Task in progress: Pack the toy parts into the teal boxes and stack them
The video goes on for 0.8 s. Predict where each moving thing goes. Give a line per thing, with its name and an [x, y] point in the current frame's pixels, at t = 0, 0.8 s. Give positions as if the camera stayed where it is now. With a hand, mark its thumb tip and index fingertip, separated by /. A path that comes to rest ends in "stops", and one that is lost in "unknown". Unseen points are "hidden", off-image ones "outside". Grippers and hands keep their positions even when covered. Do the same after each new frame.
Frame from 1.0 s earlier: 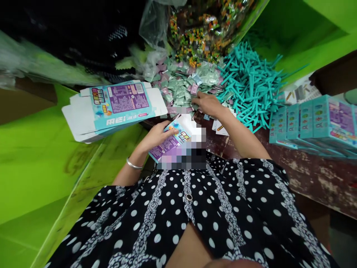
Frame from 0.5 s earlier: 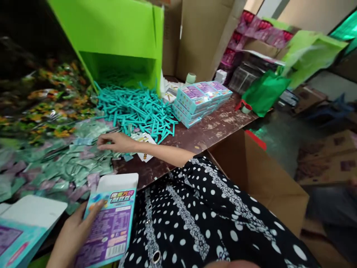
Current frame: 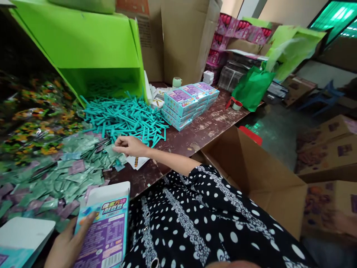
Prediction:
open teal and purple toy box: [107, 230] [114, 223]
right hand: [103, 154]/[117, 149] [124, 165]/[128, 163]

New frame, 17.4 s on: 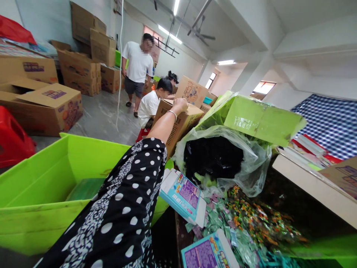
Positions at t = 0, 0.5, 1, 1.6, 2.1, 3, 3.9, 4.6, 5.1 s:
open teal and purple toy box: [208, 253] [208, 253] [208, 253] [209, 261] [202, 267] outside outside [187, 260] outside

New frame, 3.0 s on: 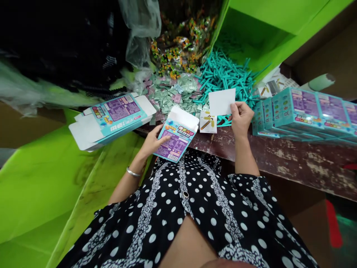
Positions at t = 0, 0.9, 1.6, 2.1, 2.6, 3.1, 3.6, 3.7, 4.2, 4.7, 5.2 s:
open teal and purple toy box: [176, 136] [165, 144] [159, 137] [162, 143] [161, 135] [156, 128] [165, 140] [162, 134] [171, 137] [166, 138] [172, 137]
small pink sachet: hidden hidden hidden hidden hidden [185, 69] [169, 139] [161, 134] hidden hidden hidden
black plastic pegboard: hidden hidden hidden hidden hidden hidden hidden hidden hidden [102, 74] [149, 55]
left hand: [171, 136]/[168, 125] [160, 144]/[157, 131] [151, 143]/[145, 127] [158, 144]/[155, 132] [156, 138]/[152, 125] [154, 145]/[139, 129] [157, 153]/[140, 139] [158, 150]/[139, 134] [167, 135]/[163, 123] stops
right hand: [230, 102]/[229, 108] [228, 117]/[223, 113] [228, 98]/[231, 95] [178, 101]/[175, 100] [177, 98]/[179, 98] [188, 65]/[189, 67] [179, 138]/[156, 146] [174, 136]/[156, 142] [151, 76]/[151, 79] [103, 71]/[111, 74] [164, 68]/[169, 71]

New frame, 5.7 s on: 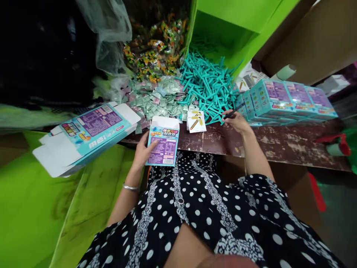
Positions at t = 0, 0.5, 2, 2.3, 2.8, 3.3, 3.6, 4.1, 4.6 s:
open teal and purple toy box: [163, 143] [167, 142] [176, 136] [174, 137] [169, 139] [167, 134] [173, 137] [181, 148] [183, 153]
black plastic pegboard: [234, 112] [226, 119] [184, 112] hidden hidden hidden hidden hidden hidden
clear bag of colorful beads: hidden hidden hidden hidden [143, 64] [153, 25] [170, 102] [178, 128] hidden
left hand: [158, 140]/[152, 130] [163, 142]/[155, 127] [169, 139]/[159, 123] [165, 138]/[156, 123] [160, 135]/[153, 124] [160, 136]/[151, 123] [165, 140]/[155, 122] [174, 149]/[164, 129] [177, 153]/[170, 134]
right hand: [219, 119]/[223, 116] [221, 119]/[224, 119] [181, 123]/[182, 122] [174, 113]/[172, 116] [143, 72]/[137, 54] [158, 26]/[155, 26] [163, 88]/[167, 89] [174, 127]/[173, 129] [183, 136]/[180, 137]

